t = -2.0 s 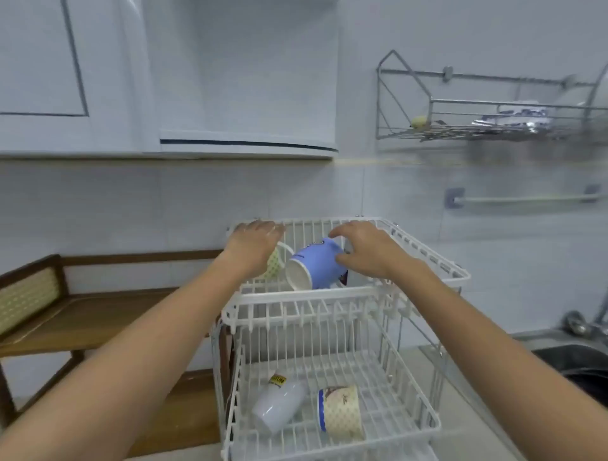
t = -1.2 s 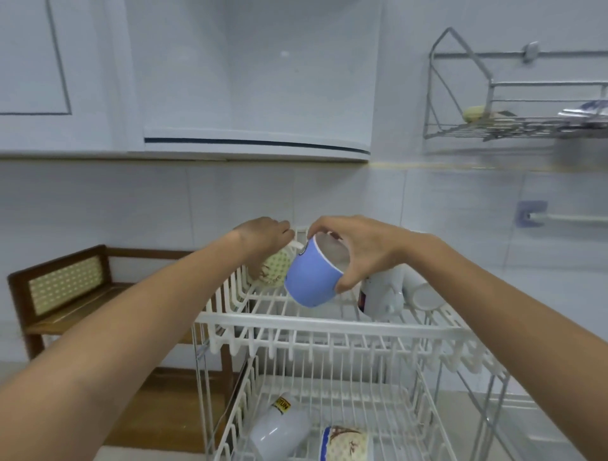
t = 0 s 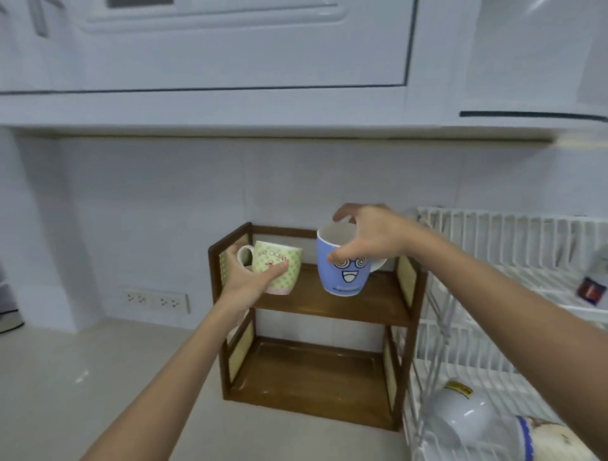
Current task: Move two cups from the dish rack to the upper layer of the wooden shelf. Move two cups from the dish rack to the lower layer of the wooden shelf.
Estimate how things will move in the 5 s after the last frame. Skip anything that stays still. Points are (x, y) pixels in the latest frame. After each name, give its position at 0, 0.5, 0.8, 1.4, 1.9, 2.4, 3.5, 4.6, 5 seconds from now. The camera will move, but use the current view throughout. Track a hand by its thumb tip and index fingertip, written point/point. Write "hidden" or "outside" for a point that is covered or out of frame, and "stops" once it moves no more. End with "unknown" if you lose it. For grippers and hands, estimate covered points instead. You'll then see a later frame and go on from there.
blue cartoon face mug: (344, 260) (324, 274) (317, 271) stops
small white mug with red and blue logo: (596, 278) (596, 278) hidden hidden hidden hidden outside (530, 192) (316, 309)
white Jotun mug: outside outside outside outside outside outside outside outside (531, 309)
left hand: (285, 266)/(247, 244) (295, 266)/(258, 243) (290, 270)/(255, 247) (285, 276)/(265, 238) (281, 266)/(271, 248) (281, 263)/(270, 248) outside (598, 224)/(528, 192) (335, 309)/(302, 287)
right hand: (328, 255)/(331, 219) (309, 272)/(318, 240) (315, 273)/(309, 245) (300, 265)/(324, 252) (302, 266)/(319, 241) (301, 267)/(314, 240) outside outside (569, 346)/(499, 252)

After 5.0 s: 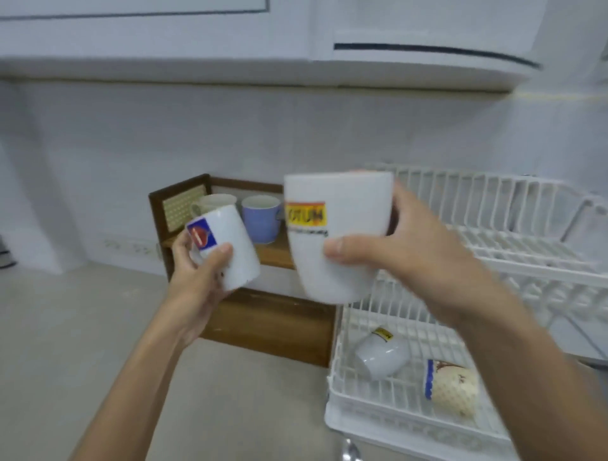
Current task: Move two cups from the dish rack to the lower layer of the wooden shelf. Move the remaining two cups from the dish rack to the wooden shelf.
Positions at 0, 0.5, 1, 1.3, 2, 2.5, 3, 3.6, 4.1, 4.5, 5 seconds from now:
small white mug with red and blue logo: (223, 247) (202, 313) (224, 297) (226, 298) (220, 303) stops
white Jotun mug: (337, 236) (248, 318) (261, 305) stops
white Jotun mug: (381, 353) (381, 353) (381, 353) (381, 353) (381, 353) (381, 353) (395, 352) (401, 347) (255, 355) (219, 316) (235, 320)
cream Eiffel Tower mug: (451, 387) (451, 387) (451, 387) (451, 387) (451, 387) (451, 387) (450, 383) (460, 368) (337, 381) (269, 249) (308, 229)
left hand: (229, 245)/(207, 225) (214, 310)/(193, 296) (234, 299)/(216, 285) (234, 306)/(217, 288) (229, 330)/(216, 307) (366, 370)/(376, 355) (396, 379)/(394, 326) (425, 375)/(389, 317) (271, 377)/(243, 318) (242, 318)/(218, 287) (252, 326)/(236, 286)
right hand: (330, 261)/(334, 185) (227, 326)/(266, 287) (244, 309)/(280, 295) (238, 314)/(274, 297) (257, 342)/(284, 323) (423, 396)/(427, 373) (451, 416)/(456, 357) (453, 392)/(456, 329) (303, 415)/(329, 317) (236, 245)/(285, 215) (285, 225)/(315, 215)

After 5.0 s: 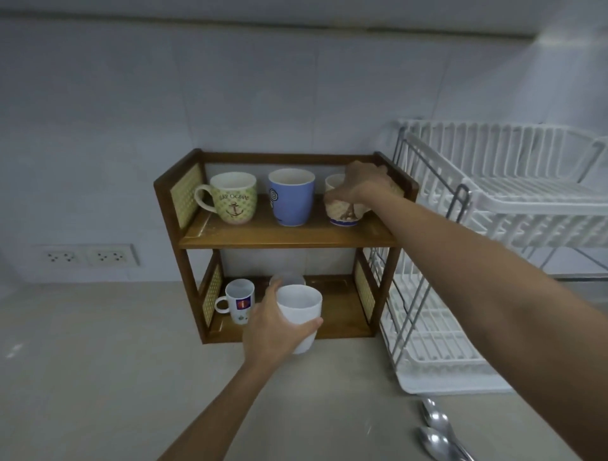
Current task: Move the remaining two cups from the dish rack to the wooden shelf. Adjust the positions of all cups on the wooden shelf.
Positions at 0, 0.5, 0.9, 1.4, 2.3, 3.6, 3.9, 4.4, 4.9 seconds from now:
green checked anchor mug: (233, 197) (233, 197) (233, 197) (233, 197) (237, 193) (198, 165) stops
white Jotun mug: (298, 317) (321, 298) (341, 297) (341, 291) stops
cream Eiffel Tower mug: (344, 201) (348, 196) (348, 196) (348, 196) (348, 196) (348, 196) (349, 201) (357, 200) (354, 197)
left hand: (321, 319)/(279, 278) (343, 298)/(304, 266) (359, 304)/(328, 278) (354, 307)/(324, 273) (227, 187)/(224, 167) (295, 184)/(283, 163) (309, 196)/(294, 183) (309, 197)/(295, 179) (308, 194)/(292, 177)
right hand: (323, 199)/(349, 184) (348, 340)/(351, 319) (332, 405)/(345, 369) (332, 404)/(345, 368) (288, 180)/(298, 165) (310, 161)/(328, 165) (344, 200)/(329, 180) (347, 203)/(361, 176) (368, 203)/(348, 169)

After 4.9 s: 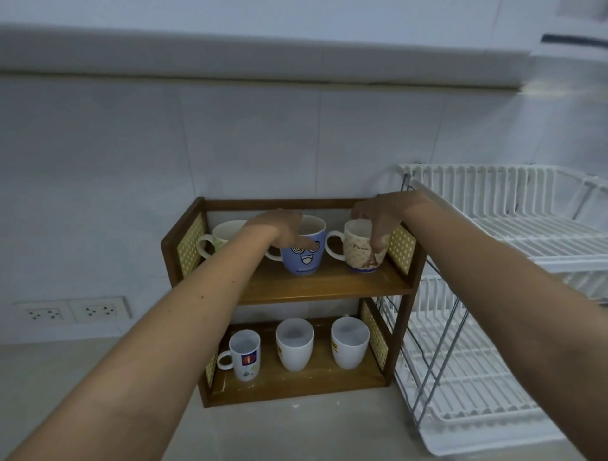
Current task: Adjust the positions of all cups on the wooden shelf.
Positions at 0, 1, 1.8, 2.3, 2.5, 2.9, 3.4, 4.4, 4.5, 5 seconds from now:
green checked anchor mug: (228, 237) (232, 250) stops
left hand: (318, 245)/(299, 225) (255, 244)/(245, 219) (307, 272)/(314, 247) (260, 356)/(248, 330) (255, 351)/(243, 340) (254, 346)/(249, 325) (311, 346)/(286, 315) (292, 352)/(295, 311) (295, 351)/(293, 308) (249, 347)/(249, 323)
right hand: (380, 252)/(355, 215) (292, 241)/(297, 213) (342, 242)/(346, 227) (272, 340)/(303, 317) (274, 348)/(289, 321) (307, 350)/(273, 331) (346, 354)/(338, 317) (347, 354)/(330, 323) stops

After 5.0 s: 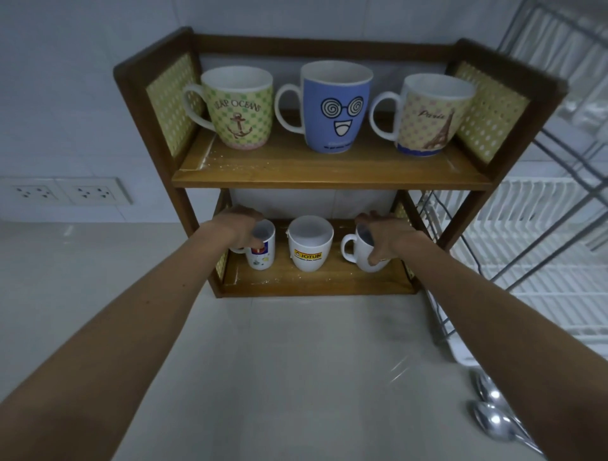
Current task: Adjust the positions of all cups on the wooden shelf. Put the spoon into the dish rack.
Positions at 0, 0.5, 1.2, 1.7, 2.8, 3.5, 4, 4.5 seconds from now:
metal spoon: (505, 427) (519, 436) (536, 448) outside (603, 418) (513, 268) (488, 286) (495, 288)
metal spoon: (494, 394) (516, 415) (541, 440) (557, 457) outside (569, 268) (527, 279) (531, 281)
left hand: (262, 243)/(263, 217) (283, 248)/(278, 210) (524, 446)/(518, 420) outside/(495, 451) (589, 399)/(593, 402) (502, 263)/(514, 268) (487, 283)/(475, 286) (488, 283)/(480, 283)
right hand: (374, 264)/(359, 224) (367, 259)/(378, 204) (553, 429)/(543, 425) (524, 430)/(538, 435) outside (534, 265)/(538, 261) (502, 277)/(503, 274) (506, 279)/(511, 276)

